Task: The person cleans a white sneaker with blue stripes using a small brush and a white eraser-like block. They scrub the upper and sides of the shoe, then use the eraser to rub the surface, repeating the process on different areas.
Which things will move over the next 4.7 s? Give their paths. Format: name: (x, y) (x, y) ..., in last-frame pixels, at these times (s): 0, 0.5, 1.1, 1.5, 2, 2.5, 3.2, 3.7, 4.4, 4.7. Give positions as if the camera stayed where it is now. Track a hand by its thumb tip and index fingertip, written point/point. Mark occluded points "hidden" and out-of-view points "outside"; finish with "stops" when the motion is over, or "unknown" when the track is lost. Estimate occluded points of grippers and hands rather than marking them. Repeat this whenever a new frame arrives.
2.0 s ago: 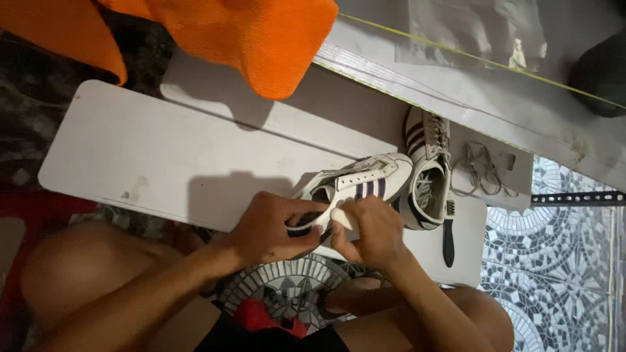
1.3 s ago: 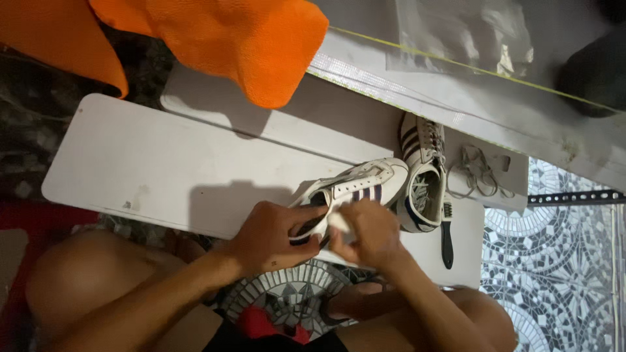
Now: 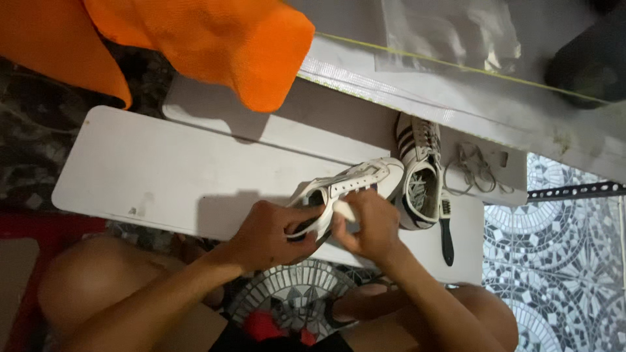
white eraser block: (344, 210) (345, 215) (352, 205) (336, 229) (344, 213) (340, 220) (356, 211) (334, 230) (329, 234) (335, 226)
right hand: (337, 219)/(342, 199) (339, 229)/(348, 212) (344, 206)/(350, 193) (329, 243)/(334, 223) (335, 220)/(343, 205) (333, 233)/(342, 221) (344, 206)/(348, 201) (318, 236)/(326, 220) (322, 239)/(332, 223) (327, 243)/(337, 227)

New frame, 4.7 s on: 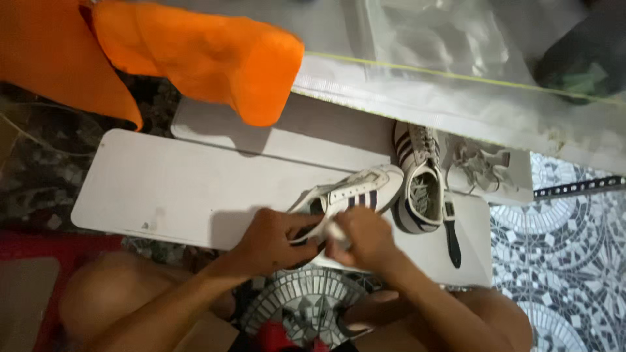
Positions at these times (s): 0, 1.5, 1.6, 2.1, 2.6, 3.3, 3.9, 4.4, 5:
unlaced white sneaker with blue stripes: (344, 201) (343, 204) (343, 200) (344, 203) (343, 208) (331, 217) (326, 215) (325, 211) (334, 212)
white eraser block: (336, 233) (328, 239) (343, 216) (338, 225) (330, 241) (469, 230) hidden hidden hidden
left hand: (315, 240)/(323, 219) (313, 246)/(319, 226) (314, 241)/(320, 223) (317, 241)/(323, 223) (317, 242)/(320, 227) (302, 247)/(296, 237) (296, 244)/(297, 240) (298, 244)/(294, 235) (310, 243)/(303, 238)
right hand: (328, 249)/(338, 234) (323, 259)/(330, 228) (334, 222)/(340, 206) (335, 238)/(338, 217) (321, 245)/(326, 230) (463, 220)/(474, 223) (459, 231)/(470, 231) (466, 230)/(469, 229) (456, 228)/(456, 225)

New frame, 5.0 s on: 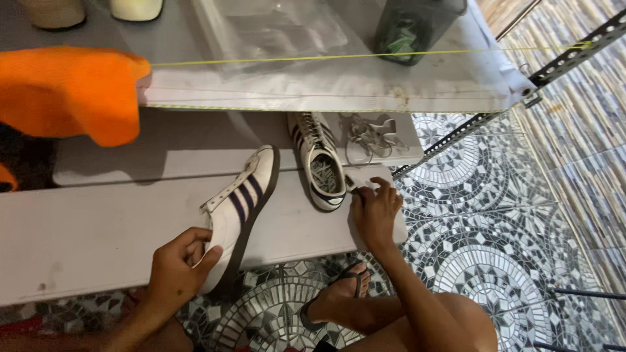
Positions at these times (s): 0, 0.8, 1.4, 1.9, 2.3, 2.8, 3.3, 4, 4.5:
unlaced white sneaker with blue stripes: (237, 212) (221, 212) (212, 212) (221, 214) (220, 216) (220, 217) (216, 214) (214, 213) (212, 212)
small brush with black handle: (354, 194) (257, 209) (226, 238) (228, 245) (233, 239) (231, 257) (239, 256) (243, 244) (248, 240)
left hand: (217, 248)/(212, 245) (207, 248)/(206, 240) (199, 247)/(199, 238) (180, 243)/(191, 237) (177, 242)/(191, 239) (176, 240)/(190, 241) (177, 234)/(189, 235) (185, 229)/(194, 226) (183, 228)/(189, 228)
right hand: (357, 196)/(360, 193) (270, 213)/(266, 208) (240, 246)/(233, 235) (243, 247)/(245, 241) (246, 248)/(246, 239) (243, 267)/(246, 261) (249, 268)/(251, 264) (252, 255)/(256, 250) (260, 249)/(262, 244)

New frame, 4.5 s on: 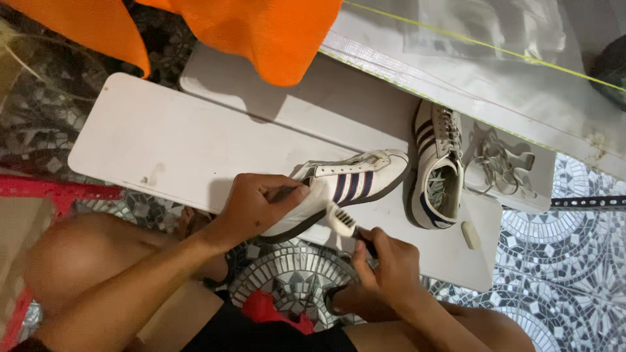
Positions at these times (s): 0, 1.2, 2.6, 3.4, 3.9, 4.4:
small brush with black handle: (355, 231) (339, 243) (360, 222) (363, 220) (365, 226) (366, 216)
left hand: (305, 193)/(304, 192) (311, 203)/(312, 203) (309, 206)/(310, 206) (305, 212)/(308, 213) (307, 212)/(311, 213) (312, 206)/(313, 198)
right hand: (361, 243)/(363, 238) (345, 254)/(351, 252) (363, 234)/(363, 225) (366, 232)/(364, 226) (371, 237)/(374, 242) (369, 231)/(372, 228)

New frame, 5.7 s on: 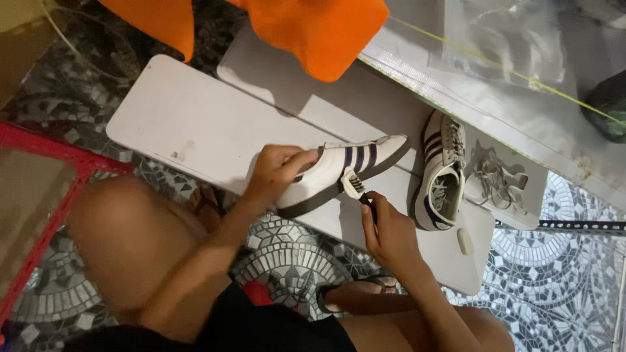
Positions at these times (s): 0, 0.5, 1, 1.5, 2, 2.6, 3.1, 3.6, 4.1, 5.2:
unlaced white sneaker with blue stripes: (337, 166) (341, 171) (367, 181) (360, 173) (357, 173) (358, 171) (353, 174) (348, 166) (345, 165) (350, 161)
white eraser block: (466, 242) (466, 242) (466, 242) (466, 242) (466, 242) (466, 242) (466, 242) (466, 242) hidden (363, 200)
small brush with black handle: (363, 197) (372, 193) (386, 193) (390, 182) (389, 204) (366, 238) (402, 212) (415, 219) (403, 211) (403, 211)
left hand: (314, 152)/(314, 166) (310, 176)/(319, 168) (321, 171)/(339, 197) (302, 182)/(322, 191) (306, 181)/(316, 209) (301, 182)/(320, 203) (286, 182)/(311, 204) (279, 180)/(296, 205) (281, 180)/(298, 200) (321, 183)/(319, 209)
right hand: (366, 207)/(367, 197) (376, 201)/(376, 195) (360, 203)/(376, 210) (351, 187)/(371, 197) (391, 218)/(393, 213) (367, 249)/(373, 239) (405, 222)/(407, 216) (409, 225)/(414, 229) (462, 236)/(476, 238) (356, 200)/(359, 187)

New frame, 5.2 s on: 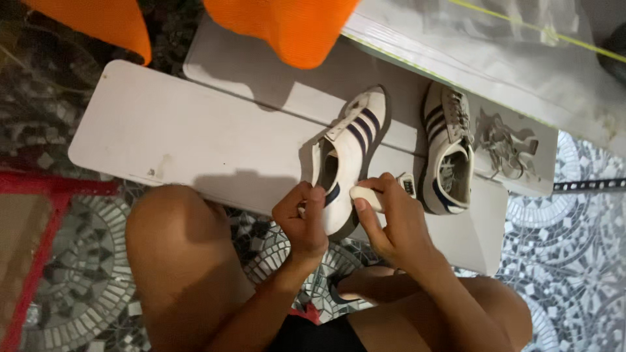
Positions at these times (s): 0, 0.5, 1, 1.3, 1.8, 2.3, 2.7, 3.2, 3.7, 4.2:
white eraser block: (367, 198) (346, 228) (366, 204) (361, 212) (338, 235) (361, 206) (353, 220) (350, 219) (358, 200) (359, 192)
right hand: (360, 201)/(362, 185) (333, 231)/(341, 221) (357, 207)/(364, 195) (357, 212)/(365, 207) (335, 236)/(337, 225) (352, 211)/(354, 198) (345, 218)/(358, 213) (343, 225)/(347, 206) (349, 203)/(352, 188) (352, 196)/(357, 180)

